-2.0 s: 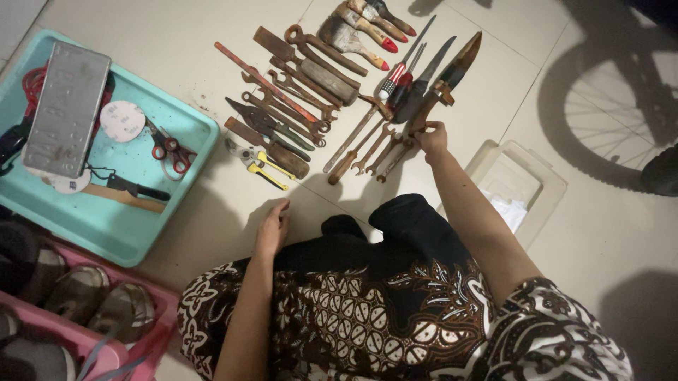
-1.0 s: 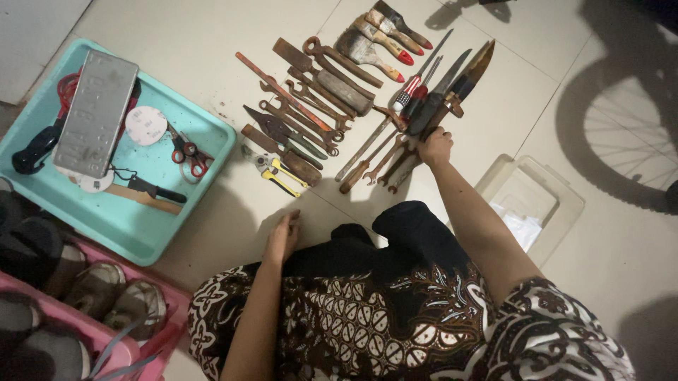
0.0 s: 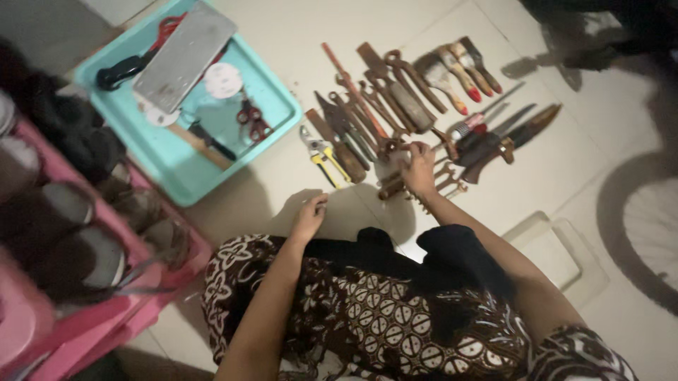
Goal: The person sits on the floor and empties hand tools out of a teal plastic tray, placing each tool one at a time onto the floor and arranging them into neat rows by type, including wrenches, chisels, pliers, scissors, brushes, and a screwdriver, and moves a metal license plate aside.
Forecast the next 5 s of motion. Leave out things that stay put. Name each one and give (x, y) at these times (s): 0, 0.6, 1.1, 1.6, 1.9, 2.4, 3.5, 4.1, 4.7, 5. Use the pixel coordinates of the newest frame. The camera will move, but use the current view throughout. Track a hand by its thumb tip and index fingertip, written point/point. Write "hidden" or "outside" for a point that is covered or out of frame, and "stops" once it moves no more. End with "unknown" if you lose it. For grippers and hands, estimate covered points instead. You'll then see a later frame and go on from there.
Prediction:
long pale wooden knife: (191, 141) (191, 141) (191, 141) (191, 141) (191, 141) (186, 144) (185, 174) (299, 135) (456, 132) (472, 150)
left hand: (324, 207)/(325, 195) (268, 200)/(265, 185) (236, 199)/(220, 192) (237, 196)/(217, 190) (225, 190)/(211, 189) (232, 193)/(218, 190) (262, 202)/(258, 198) (283, 206)/(280, 197) (345, 221)/(346, 207) (340, 219)/(341, 208)
right hand: (401, 162)/(403, 147) (295, 187)/(281, 176) (229, 182)/(220, 168) (218, 190)/(207, 176) (204, 181)/(205, 174) (200, 182)/(201, 174) (239, 203)/(237, 191) (342, 190)/(340, 174) (407, 177)/(414, 166) (435, 179)/(443, 172)

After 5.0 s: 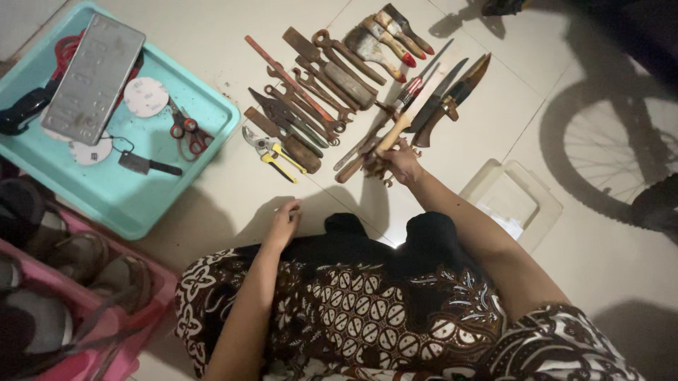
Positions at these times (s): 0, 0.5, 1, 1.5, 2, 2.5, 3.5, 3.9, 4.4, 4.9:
long pale wooden knife: (408, 114) (455, 110) (462, 112) (464, 112) (465, 114) (467, 114) (458, 120) stops
left hand: (299, 213)/(297, 201) (297, 214)/(296, 204) (299, 214)/(296, 204) (299, 213)/(297, 203) (298, 212)/(296, 202) (297, 213)/(295, 204) (283, 210)/(280, 200) (269, 207)/(267, 198) (255, 204)/(248, 191) (231, 199)/(212, 195)
right hand: (380, 151)/(386, 142) (418, 146)/(423, 140) (436, 144)/(437, 141) (436, 148)/(436, 148) (436, 152)/(440, 150) (435, 151)/(437, 150) (364, 120)/(366, 114) (282, 148)/(278, 141) (200, 179)/(189, 168) (165, 198)/(158, 185)

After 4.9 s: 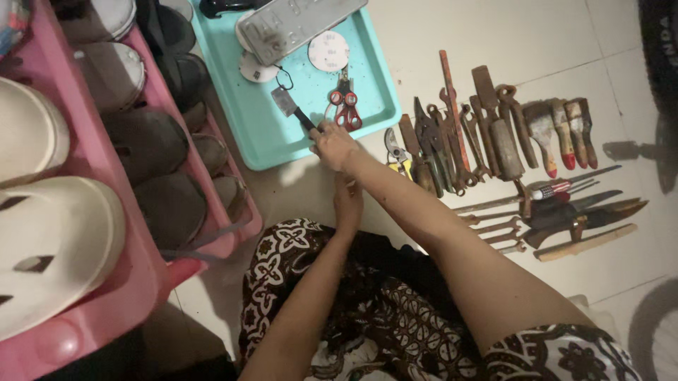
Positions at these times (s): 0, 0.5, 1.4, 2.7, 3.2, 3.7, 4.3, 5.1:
mini cleaver with black handle: (295, 109) (294, 111) (326, 112) (452, 186) (492, 202) (541, 221) (572, 251) (560, 247)
left hand: (359, 182)/(345, 169) (351, 179)/(337, 167) (377, 189)/(379, 169) (392, 211)/(400, 201) (396, 215)/(401, 206) (393, 216)/(397, 208) stops
right hand: (312, 149)/(312, 135) (300, 145)/(308, 136) (343, 130)/(341, 127) (454, 220)/(458, 211) (473, 222)/(479, 216) (515, 231)/(521, 229) (550, 253)/(548, 248) (545, 259)/(546, 253)

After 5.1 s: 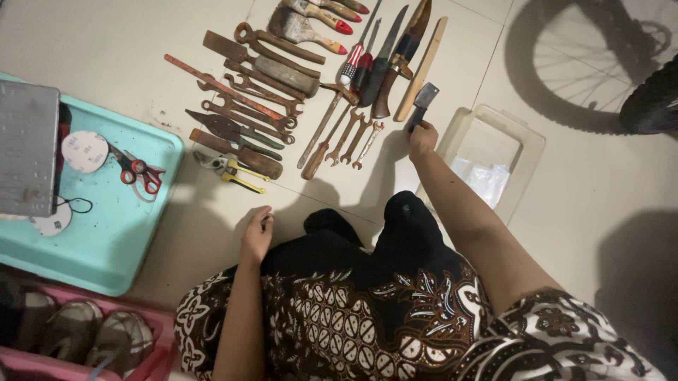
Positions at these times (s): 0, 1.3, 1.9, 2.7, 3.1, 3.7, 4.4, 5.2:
black and red handled scissors: (130, 167) (130, 167) (130, 167) (130, 167) (130, 167) (130, 167) (130, 167) (105, 154)
left hand: (271, 219)/(268, 208) (351, 200)/(358, 190) (329, 193)/(335, 185) (312, 186)/(317, 176) (230, 187)/(227, 173) (179, 239)/(137, 224) (170, 238)/(142, 228) (167, 233)/(138, 222)
right hand: (417, 127)/(417, 120) (464, 157)/(466, 137) (412, 134)/(428, 111) (378, 166)/(374, 152) (341, 184)/(329, 168) (262, 215)/(253, 203) (155, 197)/(132, 188) (134, 166)/(121, 161)

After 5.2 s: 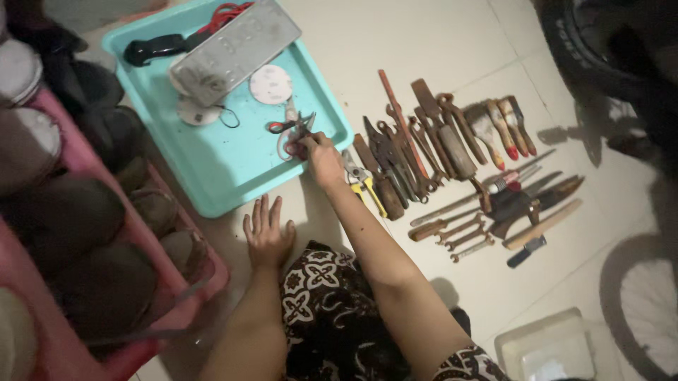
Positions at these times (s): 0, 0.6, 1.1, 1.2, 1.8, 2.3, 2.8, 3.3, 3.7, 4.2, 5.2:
black and red handled scissors: (296, 129) (350, 173) (433, 229) (451, 241) (447, 258) (470, 282) (483, 282) (477, 276) stops
left hand: (289, 222)/(277, 198) (289, 223)/(281, 204) (382, 220)/(384, 209) (401, 232)/(403, 226) (429, 268)/(425, 255) (461, 292)/(460, 272) (484, 315)/(484, 303) outside outside outside (330, 184)/(330, 173)
right hand: (308, 152)/(302, 142) (373, 207)/(370, 197) (495, 278)/(478, 263) (514, 294)/(499, 281) (464, 287)/(480, 266) (484, 291)/(471, 287) (491, 294)/(482, 291) (481, 290)/(474, 283) (478, 288)/(480, 280) (493, 290)/(491, 272) (403, 237)/(400, 231)

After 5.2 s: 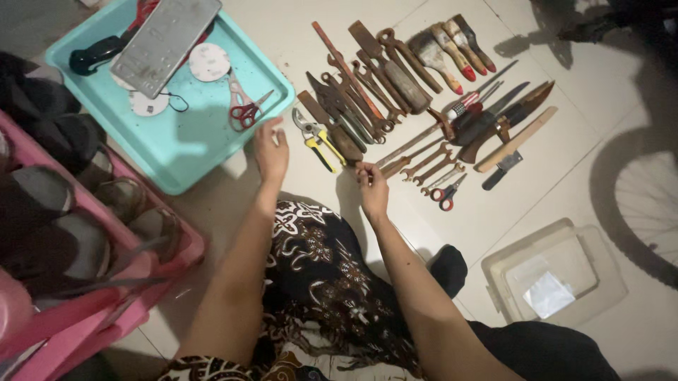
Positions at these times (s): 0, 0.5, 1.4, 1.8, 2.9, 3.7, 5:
red handled scissors: (249, 110) (260, 102) (294, 102) (382, 168) (460, 205) (470, 206) (464, 209)
left hand: (281, 134)/(278, 123) (257, 113)/(245, 94) (301, 116)/(294, 114) (372, 175)/(368, 169) (379, 190)/(381, 169) (384, 190)/(388, 171) (376, 173)/(376, 160)
right hand: (362, 171)/(359, 167) (347, 184)/(343, 182) (360, 179)/(356, 177) (397, 176)/(380, 180) (462, 208)/(464, 208) (452, 209)/(471, 209) (415, 184)/(426, 175)

